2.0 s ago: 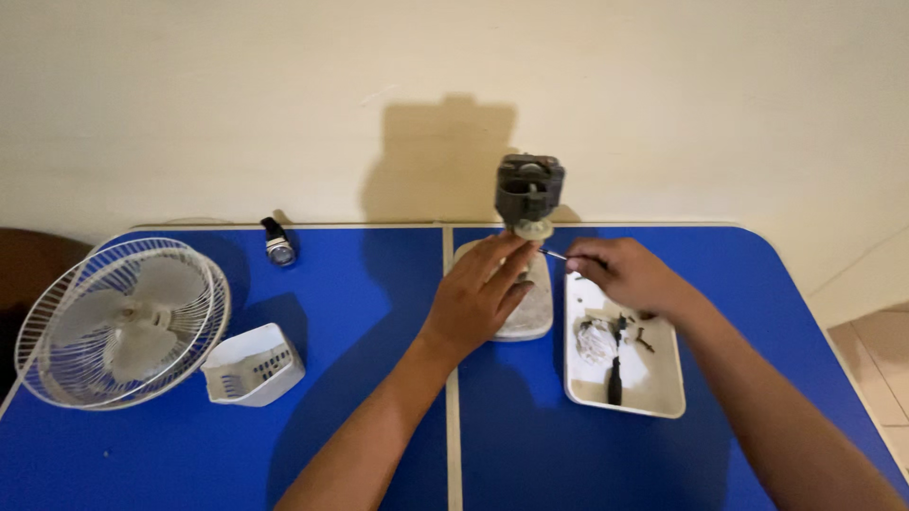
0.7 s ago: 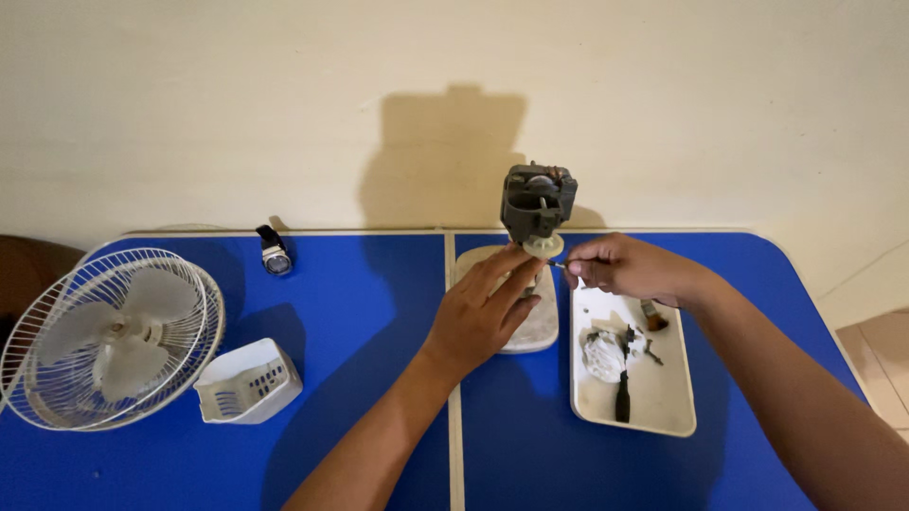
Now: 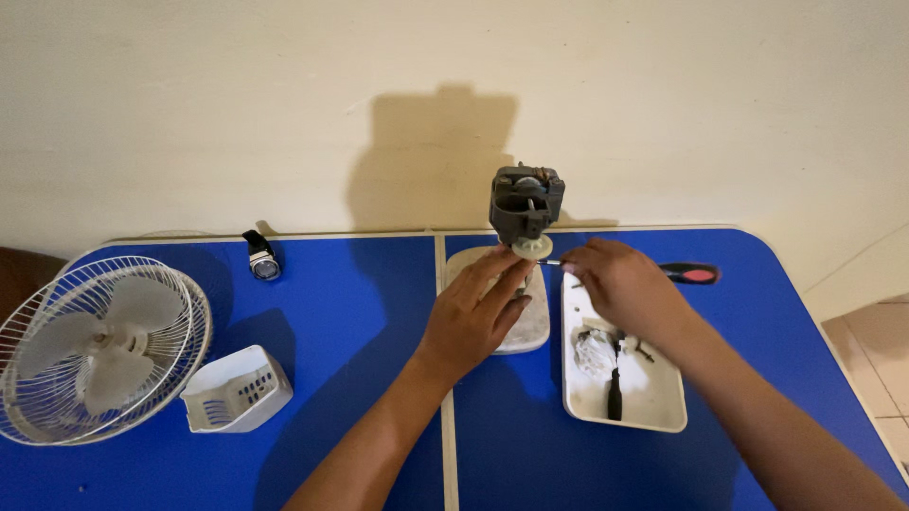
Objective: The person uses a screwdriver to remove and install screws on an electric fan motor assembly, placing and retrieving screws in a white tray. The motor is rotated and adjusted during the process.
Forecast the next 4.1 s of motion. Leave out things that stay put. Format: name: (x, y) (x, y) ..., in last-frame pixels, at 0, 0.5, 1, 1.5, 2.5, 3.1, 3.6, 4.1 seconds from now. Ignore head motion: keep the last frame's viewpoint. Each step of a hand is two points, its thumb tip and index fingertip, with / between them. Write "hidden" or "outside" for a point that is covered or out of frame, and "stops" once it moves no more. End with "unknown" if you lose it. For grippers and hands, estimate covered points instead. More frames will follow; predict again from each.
large screwdriver with red and black handle: (656, 271) (626, 280) (651, 275) (640, 263) (640, 266) (637, 272) (637, 294) (645, 277)

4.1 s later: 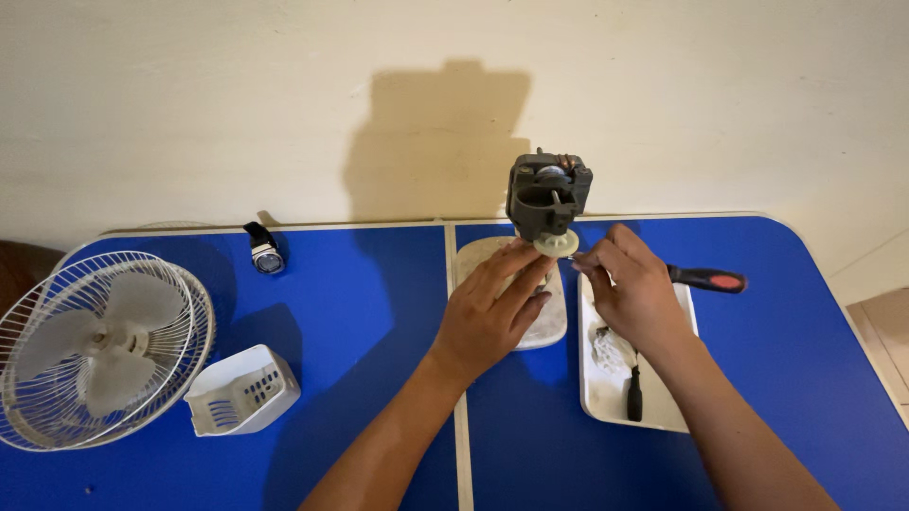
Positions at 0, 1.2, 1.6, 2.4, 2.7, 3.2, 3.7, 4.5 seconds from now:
large screwdriver with red and black handle: (672, 274) (619, 297) (623, 334) (604, 332) (613, 325) (698, 323) (707, 323) (724, 325)
small dark screw: hidden hidden hidden hidden (555, 315) hidden hidden (578, 299)
left hand: (548, 296)/(550, 254) (549, 300)/(552, 255) (546, 300)/(549, 256) (549, 301)/(552, 257) (546, 301)/(550, 258) (564, 346)/(589, 321) (555, 330)/(570, 306) (564, 325)/(570, 305)
right hand: (581, 264)/(586, 264) (581, 266)/(585, 261) (563, 252)/(561, 254) (548, 259)/(543, 261) (567, 255)/(565, 260) (700, 258)/(672, 264) (632, 305)/(639, 293) (645, 315)/(651, 301)

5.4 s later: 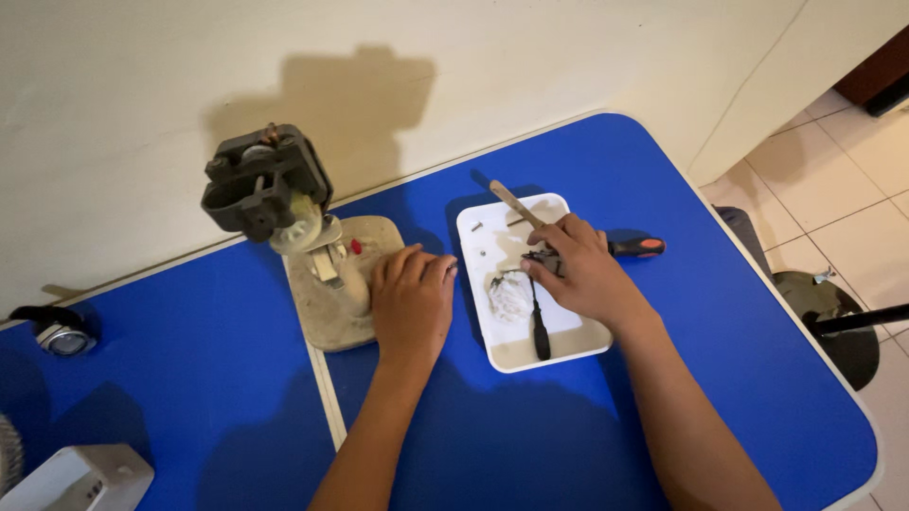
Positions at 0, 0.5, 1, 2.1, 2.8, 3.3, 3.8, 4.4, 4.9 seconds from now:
large screwdriver with red and black handle: (604, 250) (610, 240) (644, 245) (642, 263) stops
small dark screw: (476, 258) (506, 249) (490, 255) hidden hidden hidden hidden hidden hidden
small metal screw: hidden hidden hidden hidden hidden (529, 241) (512, 253) (511, 255) (488, 273)
left hand: (454, 272)/(449, 261) (508, 254)/(508, 247) (491, 265)/(494, 246) (509, 271)/(499, 235) (501, 272)/(494, 232) (498, 269)/(492, 238) (508, 266)/(501, 246) (504, 265)/(497, 250) (474, 292)/(462, 259)
right hand: (527, 269)/(533, 243) (562, 259)/(555, 242) (600, 221)/(599, 214) (540, 265)/(536, 254) (537, 246)/(544, 231) (534, 243)/(533, 235) (519, 255)/(517, 248) (520, 260)/(517, 250) (503, 274)/(503, 264)

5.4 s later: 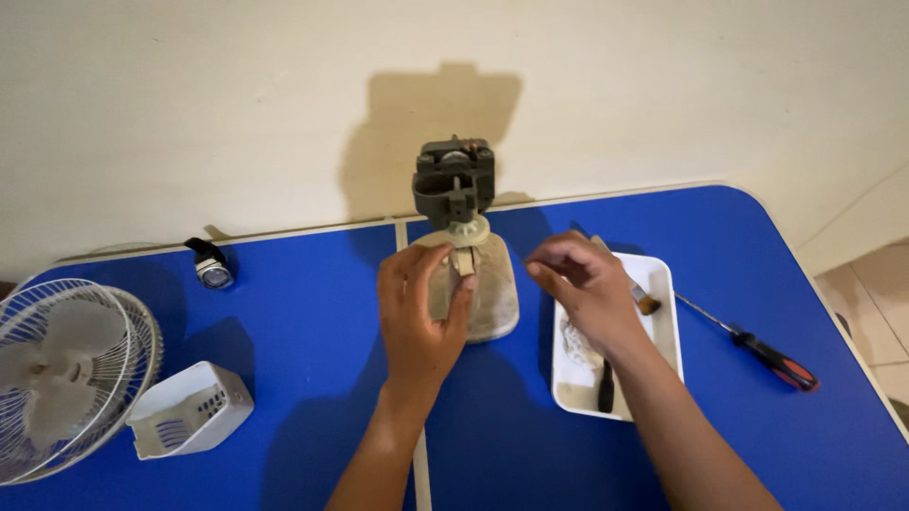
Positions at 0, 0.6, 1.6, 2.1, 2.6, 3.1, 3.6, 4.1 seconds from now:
right hand: (534, 272)/(534, 266) (494, 259)/(490, 254) (487, 257)/(481, 244) stops

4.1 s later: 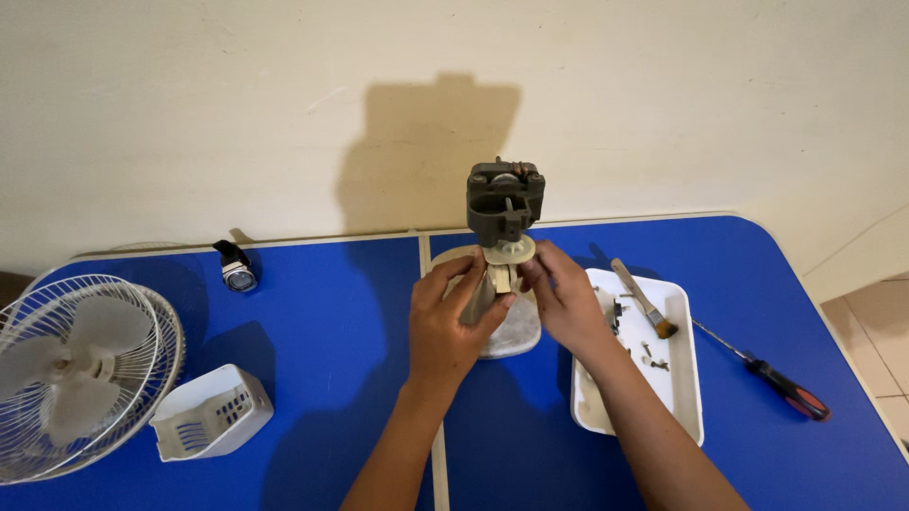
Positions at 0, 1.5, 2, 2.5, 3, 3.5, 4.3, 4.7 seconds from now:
large screwdriver with red and black handle: (756, 366) (766, 354) (790, 335) (741, 337) (718, 339) (653, 283) (619, 263) (617, 263)
left hand: (513, 300)/(483, 258) (663, 321)/(673, 300) (667, 314)/(683, 291) (654, 316)/(654, 302) (637, 329)/(650, 312) (519, 296)/(522, 268) (519, 303)/(513, 262) (522, 304)/(513, 263)
right hand: (523, 261)/(515, 256) (743, 348)/(749, 340) (770, 331)/(771, 321) (712, 339)/(708, 325) (695, 345)/(688, 326) (650, 287)/(629, 268) (626, 264)/(598, 256) (625, 266)/(594, 256)

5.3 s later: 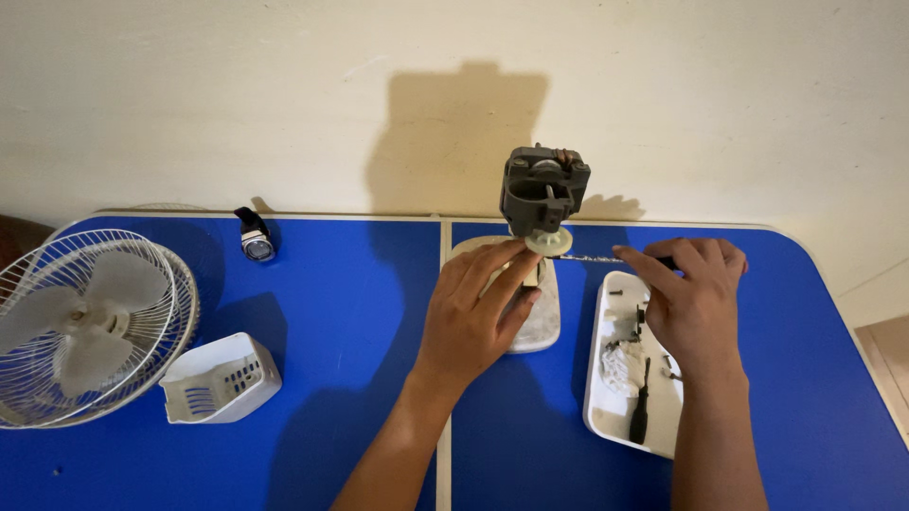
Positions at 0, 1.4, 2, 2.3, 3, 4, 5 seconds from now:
right hand: (658, 276)/(621, 253) (648, 269)/(620, 252) (643, 270)/(626, 257) (626, 265)/(619, 260) (613, 264)/(610, 259) (606, 266)/(595, 257) (591, 262)/(587, 259)

